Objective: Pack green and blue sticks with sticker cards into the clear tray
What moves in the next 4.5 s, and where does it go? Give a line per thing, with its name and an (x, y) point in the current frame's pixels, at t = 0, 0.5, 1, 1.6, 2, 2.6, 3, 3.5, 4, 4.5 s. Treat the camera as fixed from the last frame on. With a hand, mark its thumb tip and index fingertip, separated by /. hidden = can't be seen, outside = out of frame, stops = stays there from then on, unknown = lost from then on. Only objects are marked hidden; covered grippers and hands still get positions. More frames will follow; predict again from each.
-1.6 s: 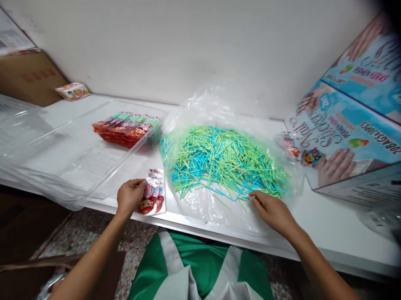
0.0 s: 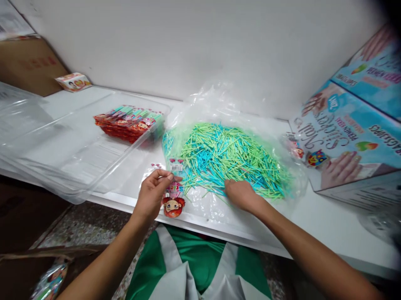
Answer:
clear pouch with red-haired girl print: (175, 192) (191, 195) (202, 196) (210, 200) (211, 205) (215, 216) (219, 199) (223, 202) (229, 207) (213, 219)
bunch of blue sticks: (224, 187) (218, 182) (235, 182) (233, 192) (241, 185) (228, 190) (227, 194) (224, 200) (227, 205) (225, 190)
left hand: (175, 176)/(171, 178) (191, 178)/(186, 180) (199, 180)/(194, 181) (210, 185)/(205, 178) (218, 190)/(218, 192) (226, 200)/(226, 201) (223, 199)/(225, 200) (219, 202)/(225, 199) (231, 213)/(230, 212) (226, 197)/(227, 204)
right hand: (228, 190)/(228, 187) (222, 188)/(223, 186) (232, 183)/(229, 186) (231, 192)/(228, 192) (238, 189)/(235, 191) (229, 197)/(227, 198) (230, 205)/(217, 188) (230, 210)/(216, 187) (234, 212)/(215, 186) (228, 177)/(218, 175)

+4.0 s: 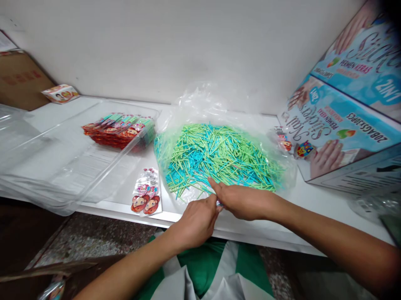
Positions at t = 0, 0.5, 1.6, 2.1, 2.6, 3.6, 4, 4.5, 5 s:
clear pouch with red-haired girl print: (217, 204) (201, 217) (207, 222) (206, 221) (206, 224) (196, 226) (200, 225) (199, 222) (199, 216)
bunch of blue sticks: (218, 203) (214, 188) (213, 189) (213, 190) (214, 192) (199, 202) (203, 206) (204, 207) (200, 203)
left hand: (221, 210)/(221, 209) (215, 194)/(217, 202) (216, 194)/(218, 200) (216, 195)/(218, 203) (217, 197)/(219, 204) (205, 199)/(206, 201) (211, 203)/(209, 203) (214, 207)/(212, 206) (209, 201)/(209, 199)
right hand: (225, 208)/(205, 185) (215, 175)/(207, 174) (219, 187)/(217, 187) (218, 187)/(216, 187) (217, 186)/(213, 185) (215, 187)/(215, 190) (220, 191)/(214, 196) (220, 193)/(217, 199) (211, 196)/(203, 187)

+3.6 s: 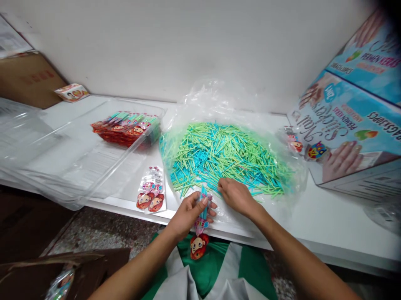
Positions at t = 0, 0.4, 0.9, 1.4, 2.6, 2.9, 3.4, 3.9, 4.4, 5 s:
clear pouch with red-haired girl print: (200, 227) (204, 225) (203, 223) (203, 217) (101, 119) (106, 115) (131, 124) (136, 124) hidden hidden
bunch of blue sticks: (204, 203) (207, 206) (208, 207) (205, 203) (100, 103) (110, 106) (137, 118) hidden hidden hidden
left hand: (210, 199)/(211, 201) (216, 204)/(214, 203) (219, 208)/(217, 206) (214, 202)/(214, 199) (103, 115)/(94, 107) (111, 110)/(104, 103) (143, 128)/(140, 123) (141, 127)/(144, 120) (152, 188)/(156, 185) (140, 127)/(141, 127)
right hand: (220, 187)/(220, 190) (226, 191)/(219, 197) (225, 194)/(222, 200) (216, 197)/(208, 187) (222, 170)/(219, 168) (217, 175)/(214, 174) (217, 178)/(213, 178) (217, 185)/(213, 186) (212, 191)/(208, 193) (217, 196)/(213, 198)

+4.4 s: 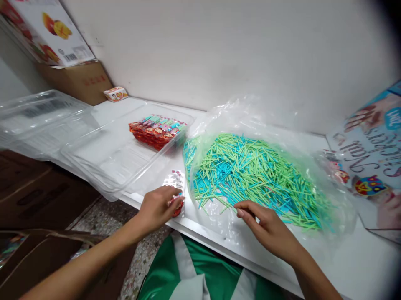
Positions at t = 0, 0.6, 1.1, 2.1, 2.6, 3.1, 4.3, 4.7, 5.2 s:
clear pouch with red-haired girl print: (173, 187) (173, 187) (173, 187) (173, 187) (173, 187) (167, 193) (213, 237) (212, 240) (214, 227)
bunch of green and blue sticks: hidden hidden hidden hidden hidden hidden (246, 210) (236, 195) (260, 194)
left hand: (180, 195)/(182, 192) (171, 132)/(171, 131) (167, 128)/(166, 127) (167, 130)/(164, 130) (168, 118)/(165, 120) (169, 189)/(160, 182) (225, 213)/(223, 212) (227, 215)/(226, 218) (225, 202)/(226, 205)
right hand: (241, 212)/(235, 212) (246, 219)/(240, 219) (237, 214)/(232, 215) (240, 213)/(233, 213) (241, 213)/(234, 213) (237, 219)/(231, 219) (244, 218)/(245, 211) (243, 198)/(240, 196) (257, 197)/(249, 198)

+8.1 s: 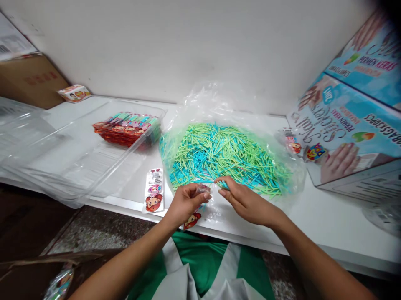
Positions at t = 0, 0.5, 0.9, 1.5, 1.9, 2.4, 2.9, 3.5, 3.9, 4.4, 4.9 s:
clear pouch with red-haired girl print: (197, 207) (199, 203) (204, 197) (212, 202) (204, 216) (200, 220) (206, 221) stops
bunch of green and blue sticks: (222, 184) (214, 186) (213, 192) (214, 199) (216, 198) (208, 186) (212, 185) (212, 188) stops
left hand: (211, 195)/(211, 194) (213, 199)/(211, 202) (209, 198)/(208, 201) (215, 206)/(214, 203) (219, 202)/(218, 210) (213, 189)/(211, 199) (216, 193)/(216, 200) stops
right hand: (220, 192)/(214, 186) (215, 195)/(218, 198) (216, 203)/(207, 188) (225, 206)/(206, 182) (208, 187)/(201, 176) (216, 184)/(215, 189) (219, 181)/(217, 186) (218, 184)/(216, 186) (219, 186)/(216, 181) (220, 187)/(217, 185) (217, 185)/(216, 186)

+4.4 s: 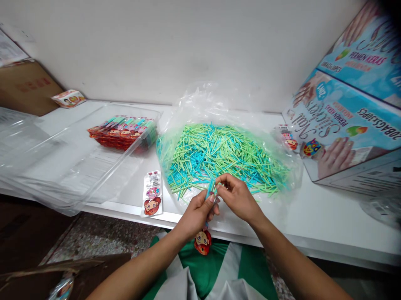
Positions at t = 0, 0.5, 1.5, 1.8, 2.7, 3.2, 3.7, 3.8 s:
clear pouch with red-haired girl print: (206, 225) (204, 223) (205, 225) (206, 224) (195, 192) (187, 182) (116, 124) (111, 122)
bunch of green and blue sticks: (212, 190) (210, 190) (214, 193) (214, 193) (196, 186) (188, 180) (116, 111) (112, 109)
left hand: (216, 195)/(218, 203) (215, 195)/(217, 202) (216, 196)/(219, 205) (217, 197)/(220, 205) (203, 192)/(200, 174) (195, 190)/(195, 177) (120, 123)/(113, 120) (116, 118)/(108, 113)
right hand: (218, 187)/(215, 185) (214, 186)/(214, 187) (215, 187)/(215, 188) (219, 189)/(216, 185) (208, 185)/(204, 188) (201, 171)/(198, 174) (212, 162)/(210, 163) (214, 166)/(213, 166)

